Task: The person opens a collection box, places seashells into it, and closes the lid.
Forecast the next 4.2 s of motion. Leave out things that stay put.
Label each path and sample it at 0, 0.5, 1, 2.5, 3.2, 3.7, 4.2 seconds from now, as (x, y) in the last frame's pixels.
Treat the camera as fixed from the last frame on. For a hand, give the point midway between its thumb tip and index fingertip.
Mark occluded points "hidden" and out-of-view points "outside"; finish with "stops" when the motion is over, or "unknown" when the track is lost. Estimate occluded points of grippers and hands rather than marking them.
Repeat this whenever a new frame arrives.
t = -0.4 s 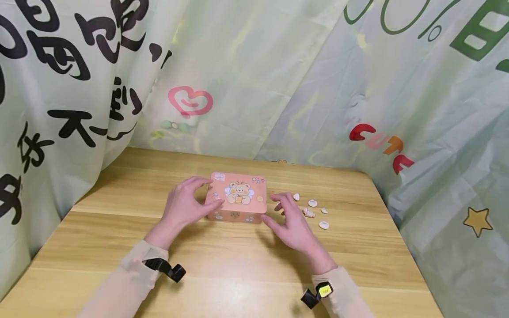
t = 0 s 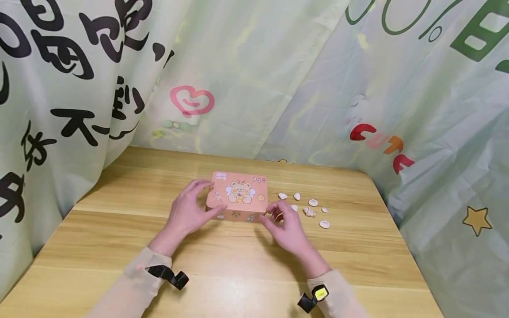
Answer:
right hand: (269, 217) (255, 226) (248, 223) (243, 222) (241, 224) (239, 221) (240, 219)

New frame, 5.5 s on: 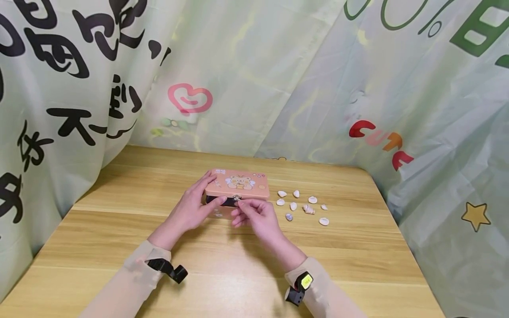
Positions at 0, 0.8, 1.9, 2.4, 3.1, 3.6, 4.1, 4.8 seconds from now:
left hand: (226, 186) (226, 181) (225, 172) (223, 169) (219, 169) (220, 168) (223, 163) (226, 159)
right hand: (242, 205) (254, 198) (285, 175) (280, 176) (283, 171) (274, 168) (271, 166) (268, 162)

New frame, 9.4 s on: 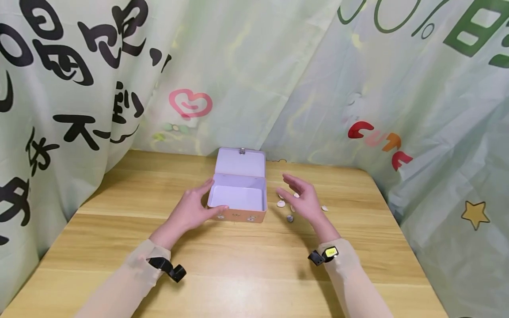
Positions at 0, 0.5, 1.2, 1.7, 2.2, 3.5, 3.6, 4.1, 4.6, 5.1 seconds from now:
small gray round seashell: (289, 218) (289, 218) (289, 218) (290, 218) (289, 218) (282, 193) (280, 192) (265, 186) (251, 183) (240, 183)
right hand: (286, 182) (294, 197) (294, 214) (294, 218) (293, 220) (286, 194) (283, 192) (267, 186) (253, 184) (242, 184)

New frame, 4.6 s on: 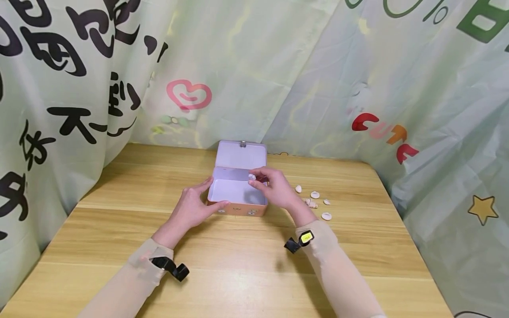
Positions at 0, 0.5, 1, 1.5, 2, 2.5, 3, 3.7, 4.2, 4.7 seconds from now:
small gray round seashell: (252, 178) (241, 177) (236, 179) (234, 200) stops
right hand: (254, 179) (243, 179) (239, 181) (240, 180) (255, 179) (286, 181) (295, 190) (288, 189) (287, 188) (287, 181)

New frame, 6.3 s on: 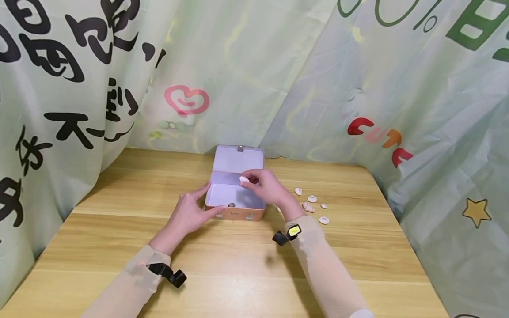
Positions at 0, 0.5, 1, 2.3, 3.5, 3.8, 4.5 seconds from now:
small white seashell: (298, 191) (298, 191) (298, 191) (298, 191) (298, 189) (299, 185) (287, 175)
right hand: (245, 182) (239, 187) (237, 186) (306, 186) (303, 191) (303, 184) (290, 175)

